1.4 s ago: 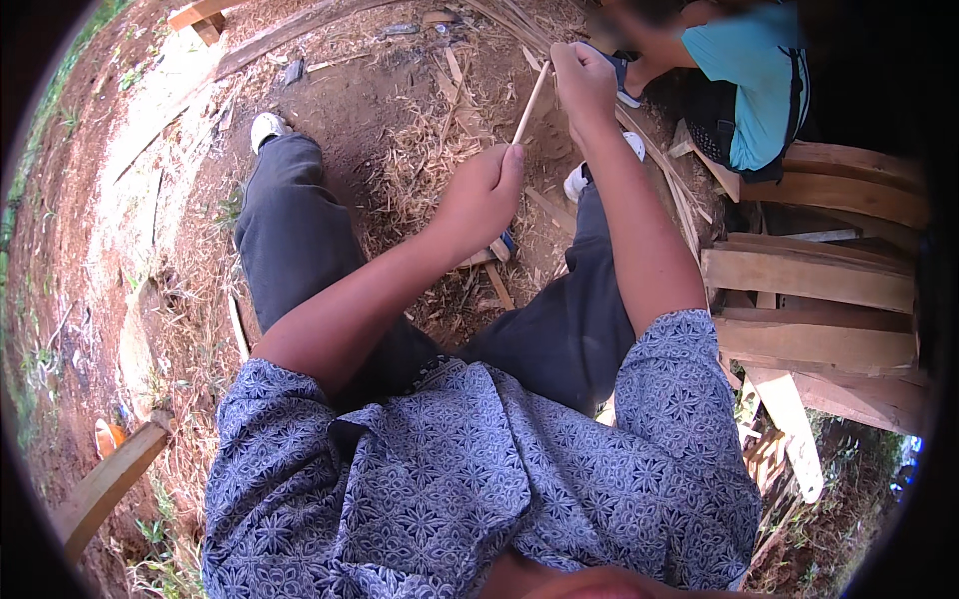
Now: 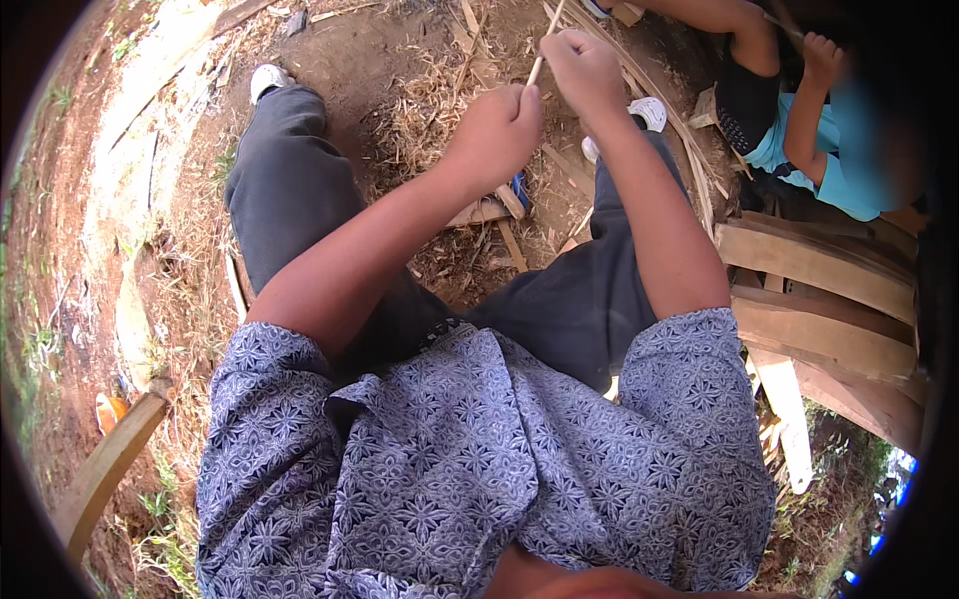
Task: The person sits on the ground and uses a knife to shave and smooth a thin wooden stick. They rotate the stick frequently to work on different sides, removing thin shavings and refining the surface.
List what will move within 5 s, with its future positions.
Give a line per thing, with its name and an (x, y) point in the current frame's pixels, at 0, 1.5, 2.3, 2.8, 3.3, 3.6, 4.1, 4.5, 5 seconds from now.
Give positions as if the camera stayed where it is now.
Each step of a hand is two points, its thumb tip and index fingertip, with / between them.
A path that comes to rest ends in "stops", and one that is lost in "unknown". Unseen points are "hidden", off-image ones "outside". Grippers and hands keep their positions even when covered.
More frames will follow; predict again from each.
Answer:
thin wooden stick: (539, 58) (543, 58) (543, 65) (555, 77) (547, 48) (544, 39) (568, 72) (546, 42) (561, 74)
left hand: (540, 97)/(533, 128) (541, 95)/(536, 128) (542, 98)/(538, 135) (548, 112)/(537, 144) (524, 89)/(512, 102) (526, 83)/(526, 104) (539, 101)/(541, 124) (536, 91)/(541, 117) (548, 108)/(551, 134)
right hand: (555, 36)/(555, 52) (549, 48)/(558, 72) (561, 37)/(568, 63) (577, 41)/(568, 57) (566, 34)/(572, 57) (552, 44)/(560, 66) (582, 29)/(585, 52) (550, 45)/(555, 65) (577, 30)/(577, 50)

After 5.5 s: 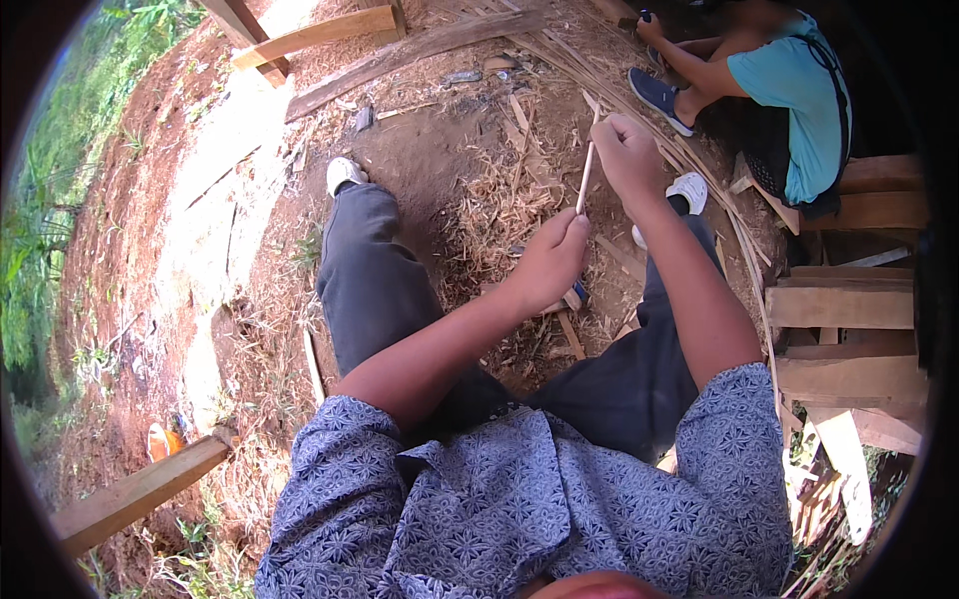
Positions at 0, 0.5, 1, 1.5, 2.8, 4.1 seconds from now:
thin wooden stick: (586, 171) (576, 145) (571, 139) (577, 143) (584, 135) (605, 183)
left hand: (587, 213)/(588, 235) (581, 207)/(585, 228) (580, 201)/(580, 223) (575, 189)/(577, 211) (569, 182)/(567, 214) (596, 212)/(589, 242)
right hand: (598, 134)/(607, 154) (588, 137)/(596, 155) (590, 134)/(593, 153) (585, 148)/(588, 165) (585, 138)/(590, 160) (606, 133)/(603, 151)

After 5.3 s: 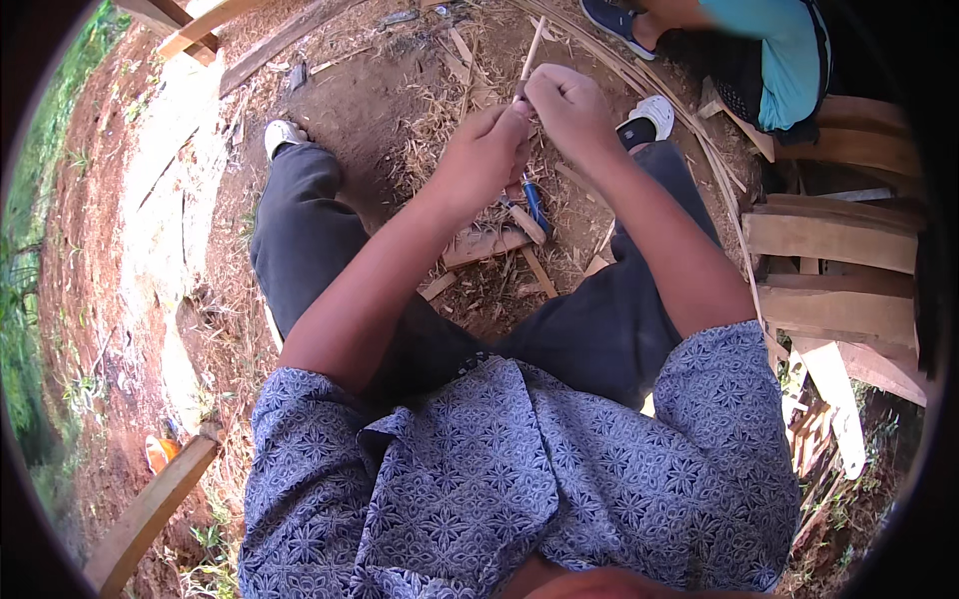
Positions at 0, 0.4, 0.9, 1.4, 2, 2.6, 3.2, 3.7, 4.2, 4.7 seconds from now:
thin wooden stick: (524, 75) (557, 100) (552, 102) (562, 89) (524, 70) (518, 64) (538, 92) (531, 87) (521, 72) (539, 96)
small dark brown sandpaper piece: (520, 90) (543, 75) (570, 58) (598, 42) (513, 79) (505, 91) hidden hidden (515, 85) (509, 89)
left hand: (533, 119)/(527, 159) (563, 139)/(552, 180) (560, 141)/(553, 184) (533, 122)/(531, 162) (509, 126)/(506, 153) (510, 121)/(504, 148) (536, 157)/(526, 182) (535, 154)/(526, 182) (514, 136)/(506, 159) (534, 146)/(526, 175)
right hand: (544, 68)/(540, 83) (569, 48)/(561, 63) (566, 40)/(564, 61) (610, 27)/(603, 46) (531, 69)/(525, 84) (524, 67)/(536, 92) (553, 40)/(555, 59) (545, 49)/(549, 64) (533, 69)/(536, 85) (551, 51)/(558, 71)

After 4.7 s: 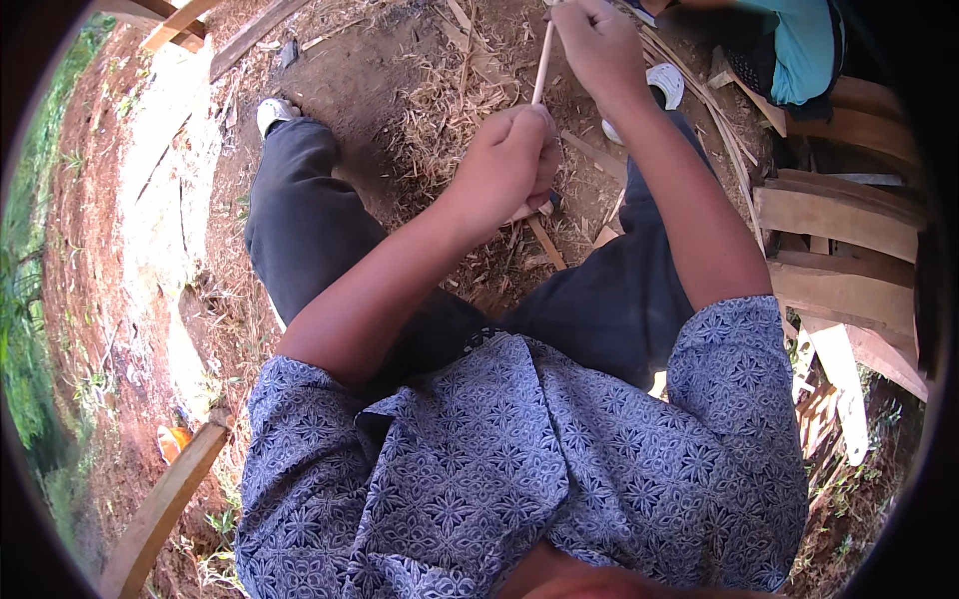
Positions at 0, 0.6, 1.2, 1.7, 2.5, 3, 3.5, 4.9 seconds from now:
thin wooden stick: (544, 60) (506, 42) (548, 73) (550, 60) (422, 107) (456, 35) (357, 62) outside
small dark brown sandpaper piece: (511, 53) (502, 60) (561, 23) (608, 0) (520, 31) (567, 0) outside outside
left hand: (540, 114)/(532, 145) (512, 83)/(502, 117) (555, 134)/(546, 177) (538, 127)/(529, 175) (489, 89)/(494, 66) (382, 52)/(377, 30) (349, 49)/(362, 43) outside
right hand: (556, 13)/(563, 34) (516, 42)/(530, 66) outside/(573, 16) outside/(602, 4) (536, 40)/(518, 41) (581, 10)/outside outside outside

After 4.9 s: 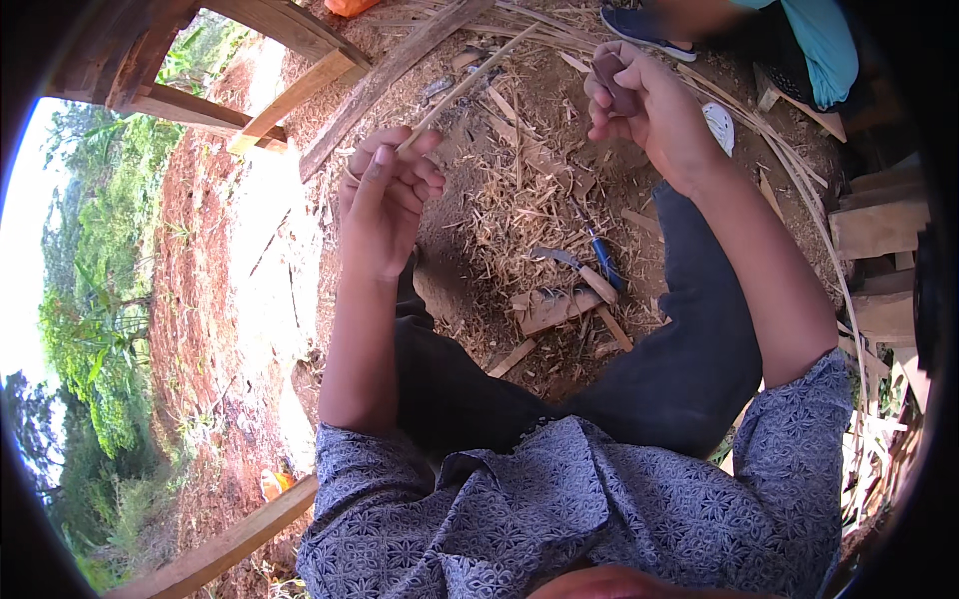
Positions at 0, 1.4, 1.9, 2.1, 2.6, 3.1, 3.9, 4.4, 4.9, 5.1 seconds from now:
thin wooden stick: (447, 99) (474, 88) (474, 111) (485, 115) (495, 124) (503, 153) (447, 140) (440, 150) (440, 144) (427, 142)
small dark brown sandpaper piece: (614, 82) hidden hidden hidden hidden (539, 138) (543, 148) (540, 153) (539, 151) (550, 141)
left hand: (377, 152)/(402, 130) (410, 175)/(392, 135) (411, 172)/(408, 146) (415, 176)/(412, 146) (445, 182)/(441, 152) (485, 189)/(490, 181) (340, 140)/(357, 132) (394, 135)/(407, 138) (438, 144)/(455, 135) (376, 137)/(393, 125)
right hand: (613, 62)/(582, 63) (623, 33)/(590, 20) (583, 49)/(560, 50) (572, 56)/(565, 80) (534, 100)/(527, 105) (509, 155)/(499, 151) (513, 171)/(535, 184) (509, 176)/(528, 184) (507, 174)/(520, 176) (515, 165)/(524, 171)

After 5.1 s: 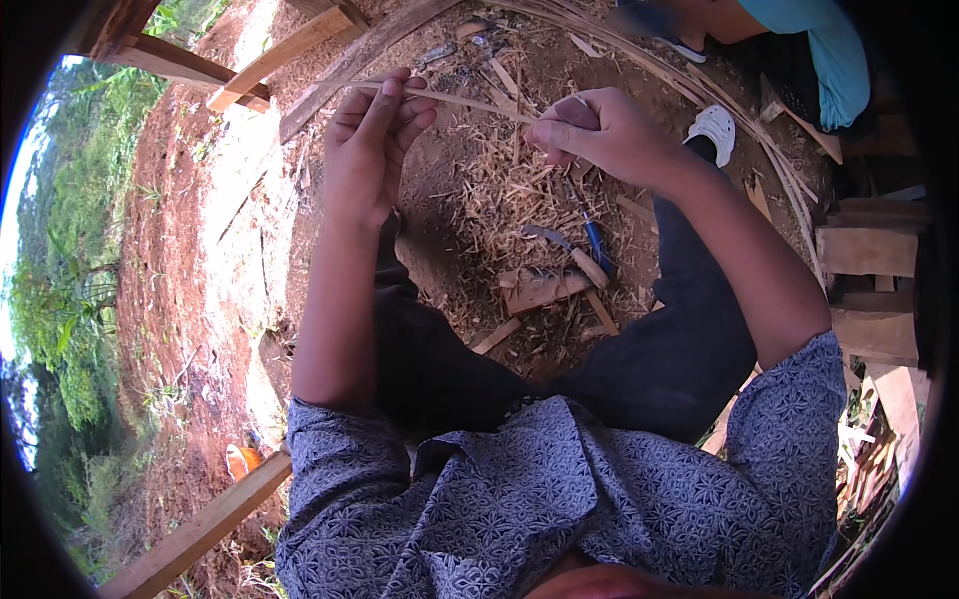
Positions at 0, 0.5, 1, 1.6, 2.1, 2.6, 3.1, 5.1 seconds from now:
thin wooden stick: (442, 97) (431, 87) (423, 89) (428, 93) (437, 94) (496, 73) (562, 84) (590, 52)
small dark brown sandpaper piece: (575, 114) (591, 99) (590, 101) (584, 106) (577, 111) (582, 94) (628, 52) (635, 44)
left hand: (386, 86)/(405, 76) (351, 86)/(370, 73) (351, 89)/(368, 70) (359, 89)/(373, 72) (423, 92)/(434, 80) (490, 125)/(520, 115) (498, 123)/(522, 125) (512, 115)/(513, 144)
right hand: (537, 133)/(541, 142) (546, 117)/(547, 116) (546, 123)/(545, 119) (543, 135)/(557, 133) (538, 140)/(559, 135) (546, 95)/(566, 125) (608, 43)/(599, 63) (639, 42)/(623, 57)

